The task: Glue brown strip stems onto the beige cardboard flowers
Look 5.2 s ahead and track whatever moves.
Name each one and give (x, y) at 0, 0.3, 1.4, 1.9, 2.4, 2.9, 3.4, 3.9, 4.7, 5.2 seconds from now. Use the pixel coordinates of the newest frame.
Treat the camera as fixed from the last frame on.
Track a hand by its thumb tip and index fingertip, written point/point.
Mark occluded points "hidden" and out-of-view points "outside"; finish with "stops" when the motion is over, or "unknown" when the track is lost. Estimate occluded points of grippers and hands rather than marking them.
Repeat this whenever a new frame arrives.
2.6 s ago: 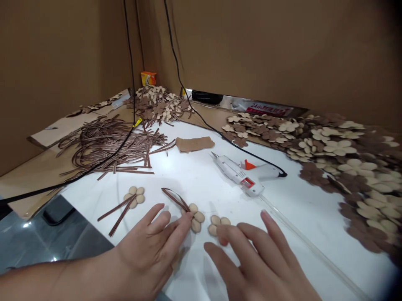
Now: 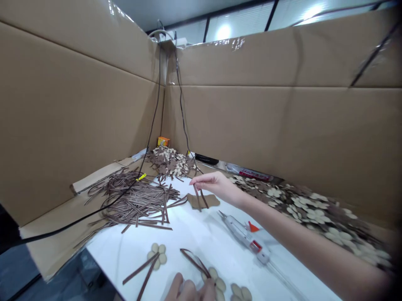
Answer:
folded brown strip: (200, 193) (225, 207) (276, 240) (291, 246) (270, 230) (249, 220) (246, 219) (256, 207) (255, 211) (258, 213)
right hand: (194, 185)/(190, 187) (220, 191)/(211, 188) (281, 215)/(284, 207) (282, 217)/(283, 208) (270, 211)/(263, 200) (253, 206)/(251, 195) (247, 204)/(246, 196) (259, 198)/(257, 191) (264, 194)/(260, 191) (271, 200)/(270, 185)

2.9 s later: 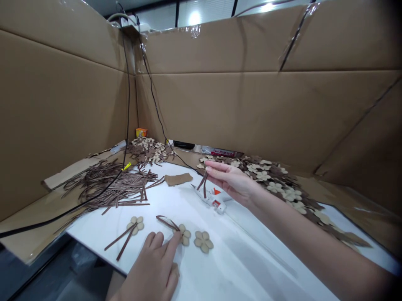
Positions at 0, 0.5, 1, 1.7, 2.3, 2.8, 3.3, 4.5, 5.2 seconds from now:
folded brown strip: (204, 181) (202, 180) (209, 171) (210, 174) (211, 175) (213, 175) (214, 175) (193, 211) (188, 207)
small cardboard scrap: (175, 268) hidden hidden hidden hidden hidden hidden (193, 196) (186, 192)
left hand: (171, 263)/(183, 234) (172, 264)/(183, 233) (170, 263)/(182, 234) (170, 264)/(183, 235) (171, 263)/(181, 235) (169, 263)/(181, 235) (167, 259)/(179, 234) (201, 196)/(206, 203) (192, 190)/(202, 198)
right hand: (207, 170)/(205, 162) (203, 169)/(202, 163) (211, 164)/(209, 158) (215, 160)/(212, 158) (218, 162)/(218, 152) (222, 162)/(220, 149) (222, 163)/(220, 149) (198, 188)/(195, 175) (193, 187)/(191, 177)

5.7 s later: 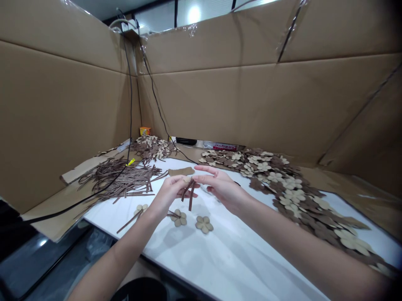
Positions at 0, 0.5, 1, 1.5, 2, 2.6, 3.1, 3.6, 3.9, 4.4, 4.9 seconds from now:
folded brown strip: (189, 191) (187, 191) hidden hidden hidden hidden (201, 216) (201, 220) (200, 218) stops
small cardboard scrap: (187, 180) (184, 183) (184, 184) (185, 187) (197, 208) (203, 215) (201, 209) (203, 213) stops
left hand: (192, 178)/(198, 183) (187, 178)/(190, 185) (186, 179)/(187, 187) (187, 181)/(186, 192) (199, 207)/(196, 213) (200, 217)/(203, 223) (200, 213)/(200, 219) (199, 217)/(200, 223) (200, 217)/(200, 224) stops
right hand: (193, 176)/(193, 168) (189, 179)/(192, 173) (189, 179)/(195, 175) (190, 183)/(196, 180) (226, 228)/(210, 225) (231, 235)/(208, 229) (229, 236)/(208, 227) (227, 233)/(209, 227) (226, 233)/(209, 226) (223, 231)/(207, 225) (222, 233)/(206, 227)

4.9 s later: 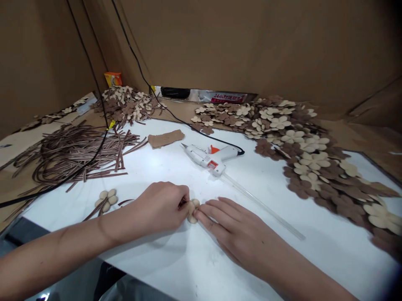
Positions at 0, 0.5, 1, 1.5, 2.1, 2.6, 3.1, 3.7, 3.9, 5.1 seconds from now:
folded brown strip: (185, 202) (184, 205) (179, 195) (179, 201) (181, 200) (181, 200) (182, 199) (180, 195) (178, 193) (179, 191)
small cardboard scrap: (189, 207) (178, 194) hidden hidden (178, 276) (178, 276) (178, 276) (178, 276) hidden hidden
left hand: (189, 202)/(183, 209) (178, 188)/(174, 194) (185, 237)/(200, 216) (190, 258)/(202, 236) (190, 256)/(197, 226) (192, 270)/(196, 227) (179, 266)/(195, 224) (183, 255)/(194, 222) (185, 246)/(197, 217) (182, 241)/(197, 214)
right hand: (214, 224)/(194, 214) (216, 221)/(195, 214) (216, 220)/(197, 213) (210, 228)/(193, 214) (221, 216)/(195, 214) (228, 209)/(196, 212) (227, 207)/(196, 211) (227, 218)/(196, 213) (227, 221)/(195, 215) (230, 223)/(195, 214)

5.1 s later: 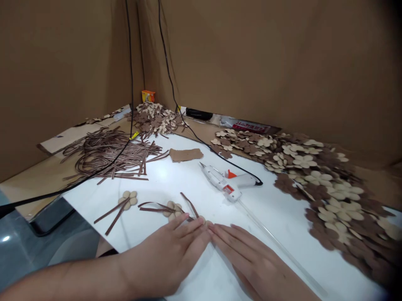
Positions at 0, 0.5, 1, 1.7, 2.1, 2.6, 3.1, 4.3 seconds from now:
folded brown strip: (190, 207) (191, 211) (187, 215) (190, 216) (190, 216) (190, 216) (190, 216) hidden
left hand: (192, 256)/(209, 233) (195, 253)/(206, 233) (195, 255)/(204, 242) (201, 253)/(209, 235) (209, 257)/(211, 235) (208, 263)/(210, 241) (205, 272)/(208, 240) (197, 264)/(207, 242)
right hand: (242, 252)/(207, 233) (240, 252)/(207, 234) (240, 251)/(207, 233) (238, 251)/(207, 234) (238, 252)/(207, 235) (237, 251)/(207, 234) (189, 199)/(177, 200) (180, 201)/(183, 205)

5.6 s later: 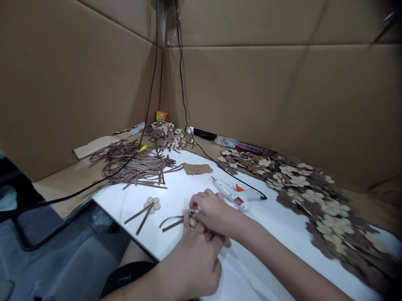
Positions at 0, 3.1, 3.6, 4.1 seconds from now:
beige flower with looped stem: (192, 217) (191, 185) (204, 195) (186, 212)
right hand: (198, 212)/(192, 213) (193, 182)/(188, 176) (205, 196)/(203, 185) (185, 206)/(175, 203)

